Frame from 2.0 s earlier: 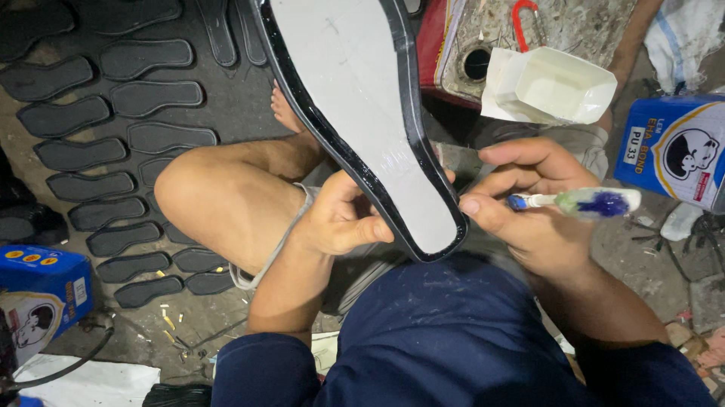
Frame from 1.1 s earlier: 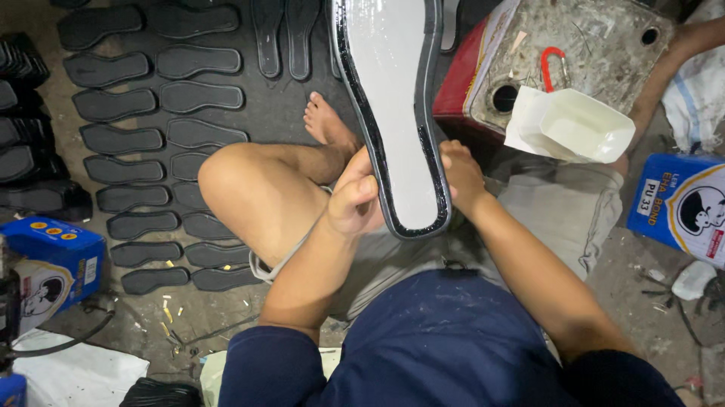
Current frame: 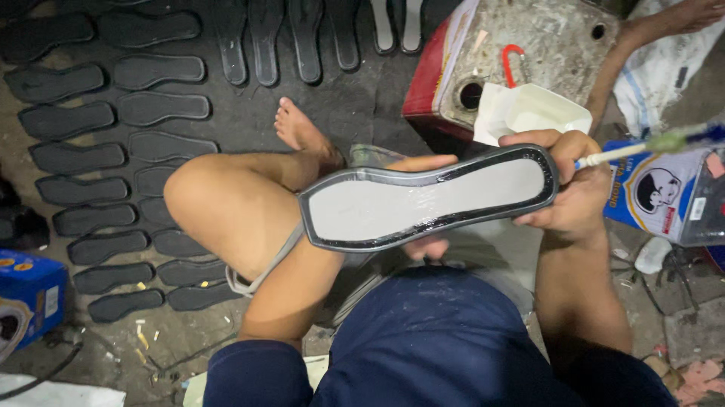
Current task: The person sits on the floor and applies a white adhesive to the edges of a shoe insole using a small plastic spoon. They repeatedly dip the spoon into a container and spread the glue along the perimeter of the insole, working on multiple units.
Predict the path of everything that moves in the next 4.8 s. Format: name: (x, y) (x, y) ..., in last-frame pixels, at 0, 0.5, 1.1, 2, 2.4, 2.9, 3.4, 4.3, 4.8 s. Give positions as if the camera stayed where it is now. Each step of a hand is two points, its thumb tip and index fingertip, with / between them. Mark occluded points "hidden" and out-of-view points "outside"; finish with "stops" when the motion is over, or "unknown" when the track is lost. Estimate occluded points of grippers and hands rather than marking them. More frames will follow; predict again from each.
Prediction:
grey insole with black rim: (428, 199) (429, 152) (418, 149) (433, 167) (428, 159) (416, 149) (402, 140) (409, 147) (403, 159)
white and blue toothbrush: (617, 154) (593, 110) (596, 160) (489, 153) (478, 163) (461, 183) (445, 204) (442, 216) (437, 230)
left hand: (399, 158)/(458, 160) (390, 145)/(428, 110) (388, 138)/(418, 103) (399, 165)/(432, 130) (397, 164)/(425, 127) (390, 162)/(407, 124) (373, 154)/(389, 114) (378, 149)/(395, 116) (375, 150)/(394, 119)
right hand: (513, 219)/(556, 174) (581, 125)/(602, 107) (602, 161)/(607, 153) (497, 160)/(498, 151) (489, 167)/(487, 158) (469, 185)/(468, 175) (452, 204)/(448, 195) (450, 214)/(448, 208) (441, 226)/(442, 221)

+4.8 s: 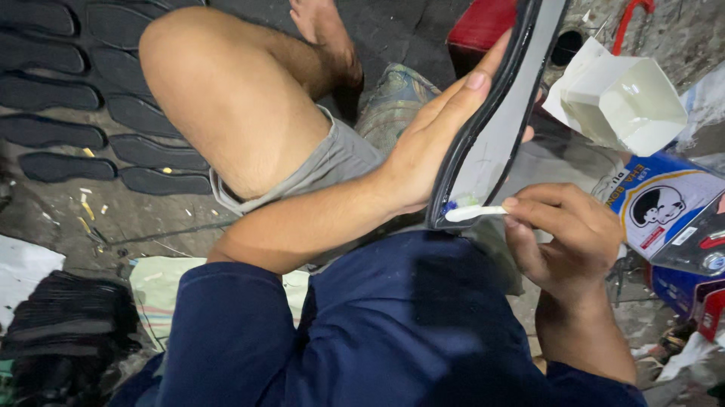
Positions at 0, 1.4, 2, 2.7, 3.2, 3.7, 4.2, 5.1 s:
grey insole with black rim: (504, 107) (498, 141) (520, 206) (507, 105) (520, 138) (504, 133) (503, 142) (504, 115)
white and blue toothbrush: (503, 210) (506, 207) outside (634, 199) (566, 128) (536, 140) (538, 142) (639, 188)
left hand: (479, 81)/(513, 45) (494, 94)/(544, 104) (515, 141)/(574, 190) (369, 24)/outside (434, 93)/(512, 28) (434, 93)/(501, 33) (443, 88)/(510, 41) (387, 10)/outside
right hand: (509, 207)/(516, 204) (527, 212)/(521, 193) (647, 235)/outside (560, 212)/(685, 141) (567, 145)/(579, 135) (540, 151)/(549, 140) (551, 156)/(554, 134) (536, 221)/(629, 177)

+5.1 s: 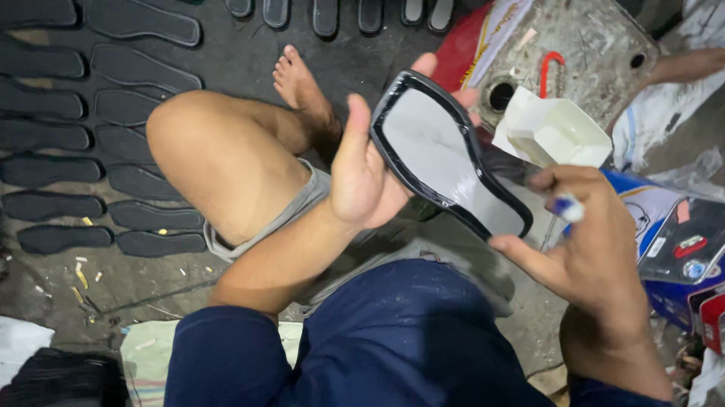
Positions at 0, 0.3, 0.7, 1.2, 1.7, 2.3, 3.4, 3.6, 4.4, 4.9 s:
grey insole with black rim: (450, 162) (482, 138) outside (555, 2) outside stops
white and blue toothbrush: (564, 208) (482, 194) (692, 51) (554, 31) (566, 14) hidden (619, 186) stops
white plastic tub: (569, 136) (569, 136) (569, 136) (569, 136) (569, 136) (569, 136) (585, 142) (639, 165) stops
cream paper sheet: (515, 122) (515, 122) (515, 122) (515, 122) (515, 122) (515, 122) (490, 249) (482, 193) (590, 164) (587, 167)
left hand: (349, 93)/(426, 63) (352, 102)/(422, 58) (417, 101)/(416, 73) (446, 93)/(434, 77) (453, 89)/(440, 73) (483, 161)/(490, 132) (486, 256)/(493, 240) (481, 210)/(495, 194) (503, 197)/(525, 160) (514, 171)/(507, 163)
right hand: (496, 244)/(559, 200) (460, 212)/(500, 174) (645, 98)/(695, 48) (552, 65)/(560, 38) (549, 46)/(576, 14) (604, 186)/(630, 165) (533, 151)/(583, 86) (528, 218)/(587, 134) (653, 175)/(715, 165) (609, 199)/(587, 191)

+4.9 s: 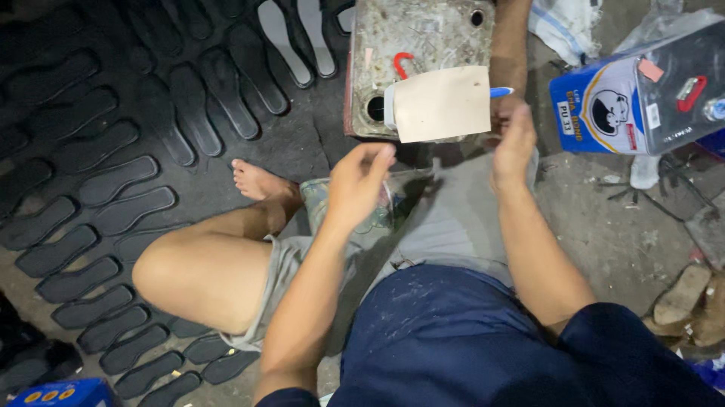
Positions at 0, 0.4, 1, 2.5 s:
white plastic tub: (391, 106) hidden hidden outside
cream paper sheet: (443, 104) (427, 102) (440, 110) outside
large red metal tin with red handle: (419, 54) (419, 54) (419, 54) outside
left hand: (392, 151)/(392, 147) (402, 129)/(394, 133) (413, 127)/(399, 100) (379, 153)/(351, 112)
right hand: (511, 101)/(493, 108) (469, 114)/(472, 118) (485, 122)/(477, 112) outside

